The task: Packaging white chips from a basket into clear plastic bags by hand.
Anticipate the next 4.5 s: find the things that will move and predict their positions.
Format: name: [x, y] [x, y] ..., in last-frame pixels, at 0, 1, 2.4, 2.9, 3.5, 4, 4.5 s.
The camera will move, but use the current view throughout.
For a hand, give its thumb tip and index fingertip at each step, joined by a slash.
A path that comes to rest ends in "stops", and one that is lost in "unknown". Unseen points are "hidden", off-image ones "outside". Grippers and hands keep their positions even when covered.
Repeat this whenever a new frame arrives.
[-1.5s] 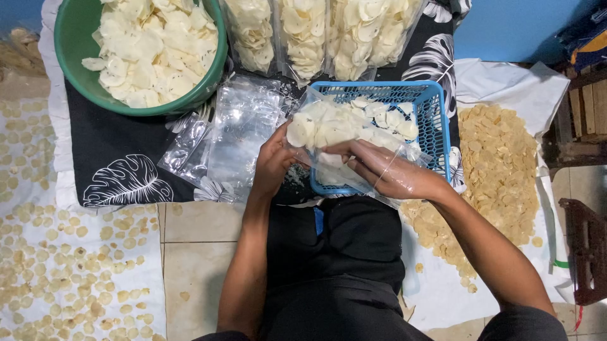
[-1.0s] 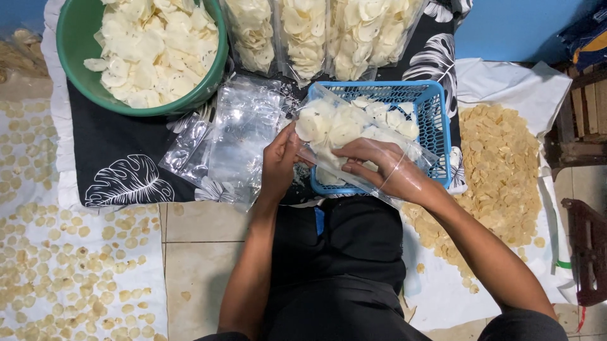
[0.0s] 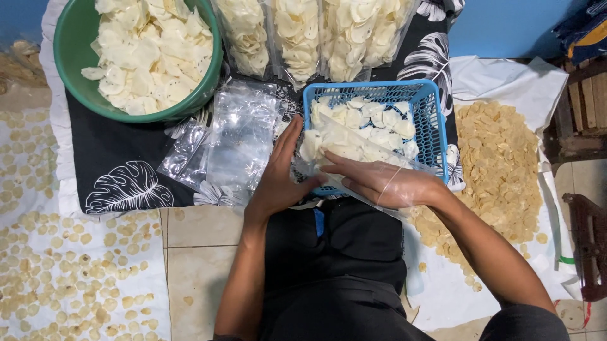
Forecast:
clear plastic bag of chips: [349, 159] [307, 130] [295, 138] [302, 140] stops
white chip: hidden hidden hidden hidden [366, 120] [349, 131] hidden
left hand: [330, 176]/[302, 119] [322, 141]/[293, 102] [311, 148]/[275, 114] [314, 151]/[281, 115] [318, 153]/[286, 116] stops
right hand: [349, 182]/[329, 170] [371, 139]/[350, 130] [401, 127]/[386, 116] [374, 136]/[372, 132] [362, 130]/[361, 127] [357, 124]/[358, 121] [365, 126]/[356, 123]

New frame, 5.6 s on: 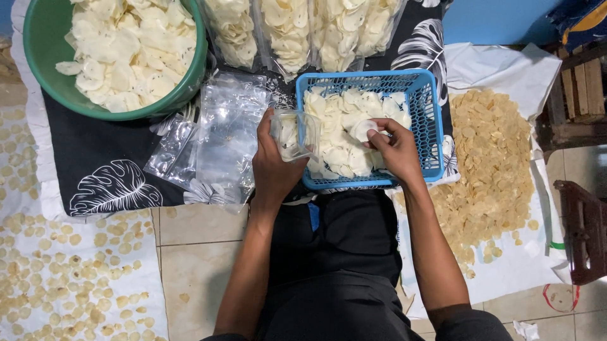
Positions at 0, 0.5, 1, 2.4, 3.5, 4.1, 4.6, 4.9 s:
white chip: [363, 130] [306, 143] hidden hidden hidden hidden hidden hidden
right hand: [370, 132]/[369, 125] [319, 135]/[319, 122] [380, 125]/[375, 120] [389, 133]/[389, 129] [391, 118]/[391, 113] [362, 142]/[367, 135] [368, 134]/[366, 131] [355, 138]/[354, 133]

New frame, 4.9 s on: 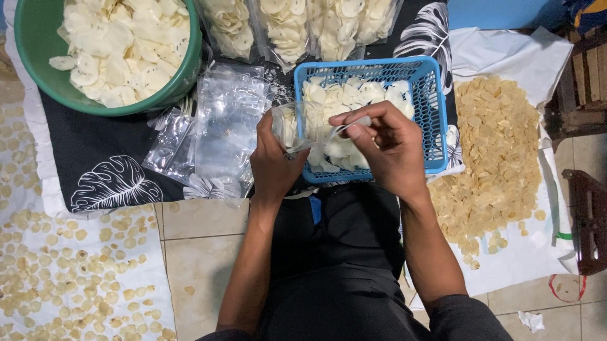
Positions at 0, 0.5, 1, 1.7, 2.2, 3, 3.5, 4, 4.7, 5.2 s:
white chip: [351, 125] [308, 126] hidden hidden hidden hidden hidden hidden hidden hidden
white chip: hidden hidden hidden hidden hidden hidden hidden hidden [353, 125] [341, 122]
right hand: [350, 128]/[350, 123] [323, 115]/[306, 108] [380, 106]/[370, 99] [372, 124]/[372, 115] [353, 121]/[358, 120] [315, 130]/[322, 114] [386, 114]/[389, 113] [357, 126]/[360, 118] [351, 132]/[349, 123] [343, 121]/[341, 109]

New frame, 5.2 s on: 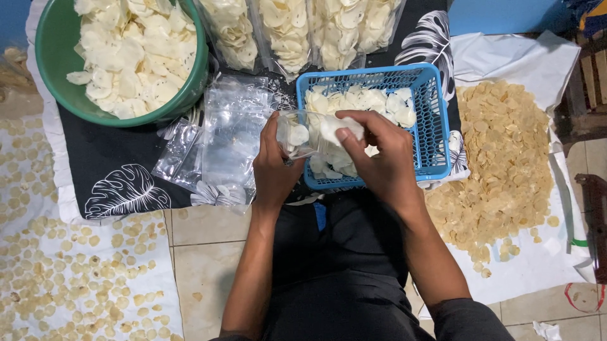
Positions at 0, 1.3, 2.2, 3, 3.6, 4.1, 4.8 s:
clear plastic bag of chips: [300, 134] [293, 131] [294, 133] [295, 131] [295, 133] [300, 134] [284, 125]
left hand: [307, 149]/[277, 115] [304, 145]/[273, 116] [304, 147]/[274, 116] [301, 149]/[273, 116] [302, 148]/[274, 116] [306, 150]/[278, 114] [294, 148]/[254, 112]
right hand: [341, 128]/[339, 116] [326, 174]/[334, 118] [364, 118]/[357, 107] [362, 118]/[359, 114] [364, 118]/[361, 115] [323, 125]/[316, 122] [383, 119]/[375, 114]

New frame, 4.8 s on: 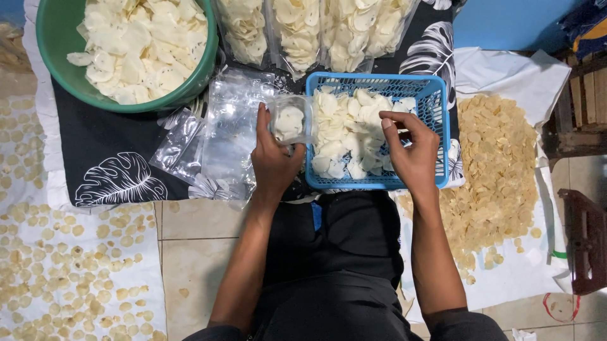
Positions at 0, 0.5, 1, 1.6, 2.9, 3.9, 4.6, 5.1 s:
clear plastic bag of chips: [289, 120] [294, 120] [295, 123] [296, 123] [298, 119] [301, 123] stops
white chip: hidden hidden hidden hidden hidden [358, 119] [307, 122] hidden
left hand: [298, 144]/[261, 106] [317, 144]/[264, 106] [312, 146]/[273, 109] [310, 145]/[274, 108] [307, 145]/[275, 111] [308, 148]/[279, 113] [311, 152]/[282, 115] [316, 154]/[279, 114]
right hand: [389, 120]/[382, 115] [358, 127]/[367, 105] [379, 129]/[380, 125] [378, 126]/[381, 127] [356, 128]/[358, 108] [365, 129]/[363, 123] [325, 120]/[319, 103] [333, 113]/[328, 119]

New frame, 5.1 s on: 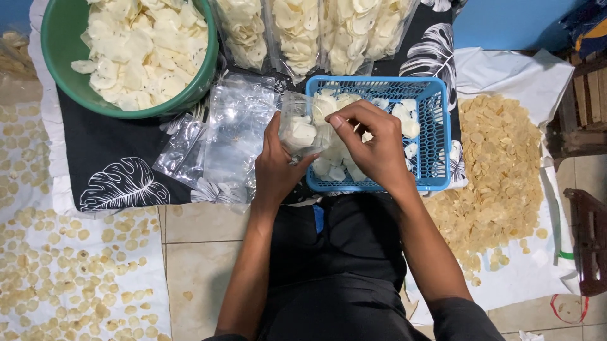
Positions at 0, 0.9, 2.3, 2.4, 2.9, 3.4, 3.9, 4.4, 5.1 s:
white chip: hidden hidden hidden hidden hidden [373, 132] [376, 125] [301, 126] hidden
left hand: [316, 156]/[279, 115] [305, 149]/[275, 113] [315, 151]/[273, 118] [314, 152]/[270, 122] [305, 149]/[270, 119] [309, 151]/[276, 119] [310, 153]/[279, 120] [308, 155]/[278, 122] [298, 273]/[304, 220]
right hand: [334, 114]/[328, 121] [313, 155]/[308, 138] [344, 188]/[340, 164] [336, 191]/[331, 179] [365, 149]/[364, 140] [383, 130]/[382, 127] [384, 126]/[393, 114] [313, 128]/[316, 123] [321, 167]/[316, 149]

